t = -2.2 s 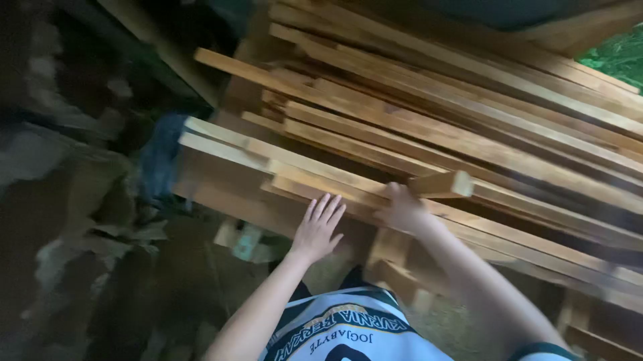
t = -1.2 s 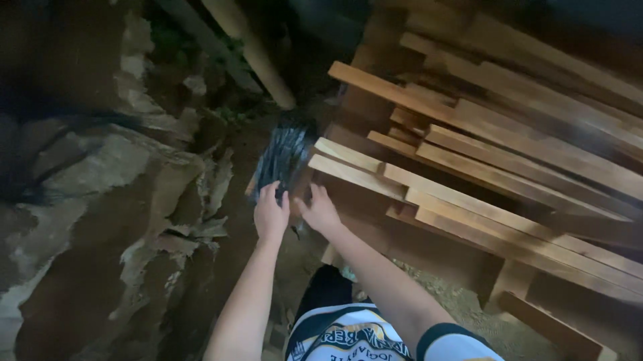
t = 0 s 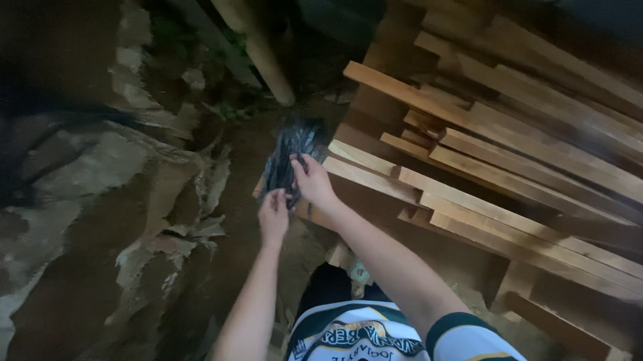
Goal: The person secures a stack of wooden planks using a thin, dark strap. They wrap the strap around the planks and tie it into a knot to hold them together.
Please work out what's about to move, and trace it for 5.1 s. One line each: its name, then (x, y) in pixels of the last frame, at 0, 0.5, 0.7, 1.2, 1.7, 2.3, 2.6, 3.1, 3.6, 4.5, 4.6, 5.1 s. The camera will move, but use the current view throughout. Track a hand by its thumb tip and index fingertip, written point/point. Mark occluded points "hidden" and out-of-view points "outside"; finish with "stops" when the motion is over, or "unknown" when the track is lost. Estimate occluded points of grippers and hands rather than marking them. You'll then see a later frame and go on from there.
thin dark strap: (299, 162) (352, 147) (393, 141) (455, 210) (442, 177) (451, 189) (445, 191) (449, 181) (483, 187) (542, 180) (547, 187) (525, 201)
left hand: (282, 193)/(284, 193) (280, 189)/(279, 193) (292, 196)/(291, 199) (373, 222)/(373, 225) (426, 237)/(415, 236) (424, 228)/(432, 218) (432, 230)/(441, 219) (461, 235)/(449, 232) (459, 273)/(467, 268) (481, 240)/(483, 241) (493, 242)/(493, 250) (511, 239)/(503, 242)
right hand: (291, 163)/(293, 160) (365, 156)/(361, 155) (424, 164)/(420, 156) (485, 178)/(476, 172) (485, 193)/(479, 190) (470, 182)/(461, 186) (466, 170)/(451, 175) (486, 200)/(481, 199) (510, 205)/(497, 207) (569, 217)/(561, 231) (579, 228)/(570, 241) (584, 256)/(549, 235)

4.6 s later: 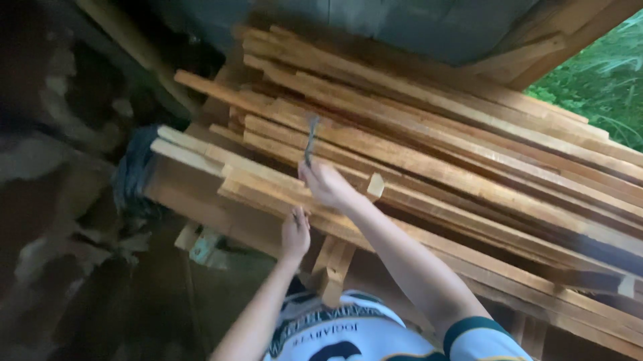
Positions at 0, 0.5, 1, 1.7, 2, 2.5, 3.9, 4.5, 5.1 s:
thin dark strap: (308, 150) (285, 159) (288, 181) (295, 176) (290, 188) (279, 165) (316, 201) (305, 157) (319, 197)
left hand: (298, 208)/(310, 220) (311, 205)/(315, 211) (310, 201)/(319, 200) (319, 215)/(319, 222) (320, 220)/(320, 229) (331, 186)/(318, 192) (311, 208)/(313, 208) (316, 215)/(320, 214) (325, 181)/(321, 185)
right hand: (300, 169)/(306, 184) (279, 181)/(279, 175) (322, 200)/(317, 194) (318, 199)/(318, 199) (315, 202)/(319, 201) (323, 204)/(324, 207) (331, 198)/(324, 188) (321, 180)/(317, 181) (325, 184)/(323, 193)

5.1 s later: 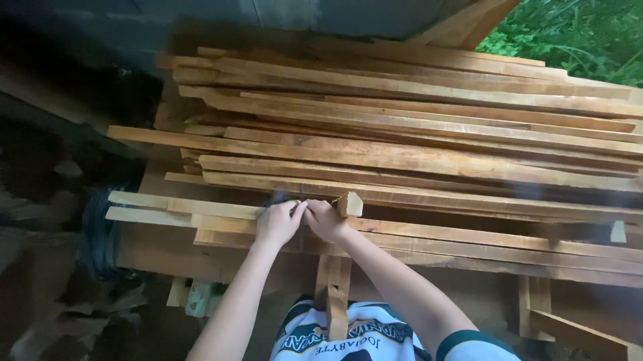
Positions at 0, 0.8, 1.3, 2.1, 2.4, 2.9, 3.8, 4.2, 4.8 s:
left hand: (303, 206)/(301, 208) (301, 213)/(305, 220) (302, 217)/(297, 221) (299, 237)/(308, 249) (302, 238)/(310, 247) (303, 241)/(306, 247) (302, 206)/(296, 214) (307, 229)/(311, 239) (303, 234)/(301, 249)
right hand: (304, 208)/(305, 217) (311, 218)/(300, 208) (306, 219)/(304, 214) (315, 203)/(315, 205) (312, 200)/(313, 206) (309, 198)/(313, 198) (311, 200)/(312, 203) (310, 201)/(311, 204) (307, 203)/(309, 208)

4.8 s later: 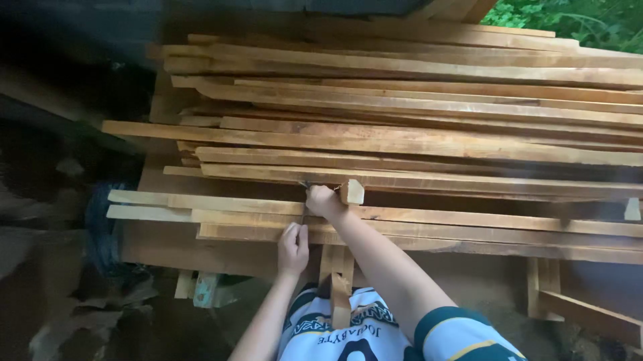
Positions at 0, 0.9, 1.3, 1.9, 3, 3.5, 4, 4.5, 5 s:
thin dark strap: (304, 215) (305, 225) (309, 238) (307, 236) (312, 252) (310, 251) (309, 246) (312, 249) (302, 246)
small stack of wooden planks: (380, 228) (366, 237) (369, 239) (370, 239) (363, 246) (368, 241) (373, 248) (373, 249) (369, 254)
left hand: (307, 225)/(306, 241) (317, 237)/(315, 252) (291, 234)/(295, 241) (293, 234)/(293, 246) (301, 238)/(306, 251) (300, 227)/(310, 241) (301, 234)/(309, 248) (308, 239)/(314, 251) (281, 250)/(297, 248)
right hand: (310, 194)/(312, 199) (300, 202)/(302, 211) (304, 203)/(308, 213) (303, 197)/(303, 207) (304, 214)/(307, 218) (302, 218)/(299, 222) (300, 208)/(298, 216) (310, 218)/(312, 222) (307, 217)/(309, 222)

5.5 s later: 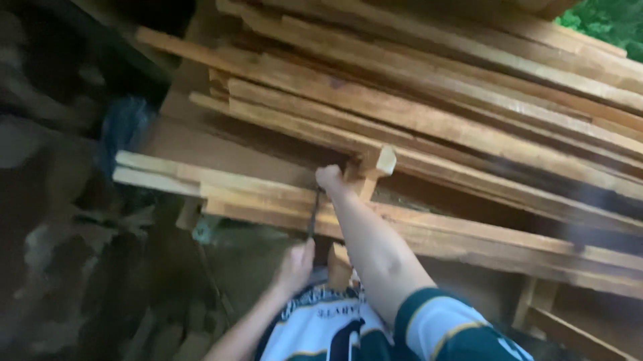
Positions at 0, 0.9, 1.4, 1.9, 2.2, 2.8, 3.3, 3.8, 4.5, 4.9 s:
thin dark strap: (313, 216) (318, 220) (316, 218) (319, 208) (315, 185) (316, 189) (318, 194) (321, 192) (319, 193) (315, 207)
left hand: (311, 243)/(312, 267) (315, 254)/(309, 275) (305, 252)/(305, 273) (273, 166)/(268, 167) (306, 136)/(302, 135) (274, 182)/(273, 180) (310, 199)/(306, 193) (307, 195)/(305, 194) (310, 193)/(310, 193) (312, 193)/(310, 191)
right hand: (323, 174)/(324, 180) (321, 182)/(321, 189) (320, 180)/(317, 189) (313, 186)/(317, 184) (310, 190)/(314, 197) (314, 186)/(316, 198) (317, 190)/(316, 198) (316, 193)/(316, 196) (315, 194)/(322, 183) (318, 190)/(313, 189)

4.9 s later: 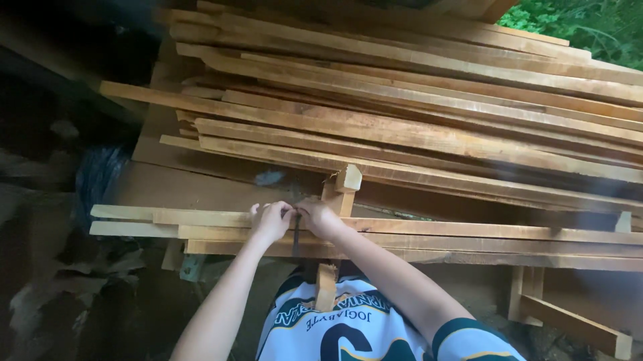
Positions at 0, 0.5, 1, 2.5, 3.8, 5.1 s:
right hand: (297, 210)/(292, 210) (294, 225)/(299, 218) (304, 219)/(312, 224) (297, 182)/(294, 188) (302, 177)/(298, 182) (291, 177)/(293, 180)

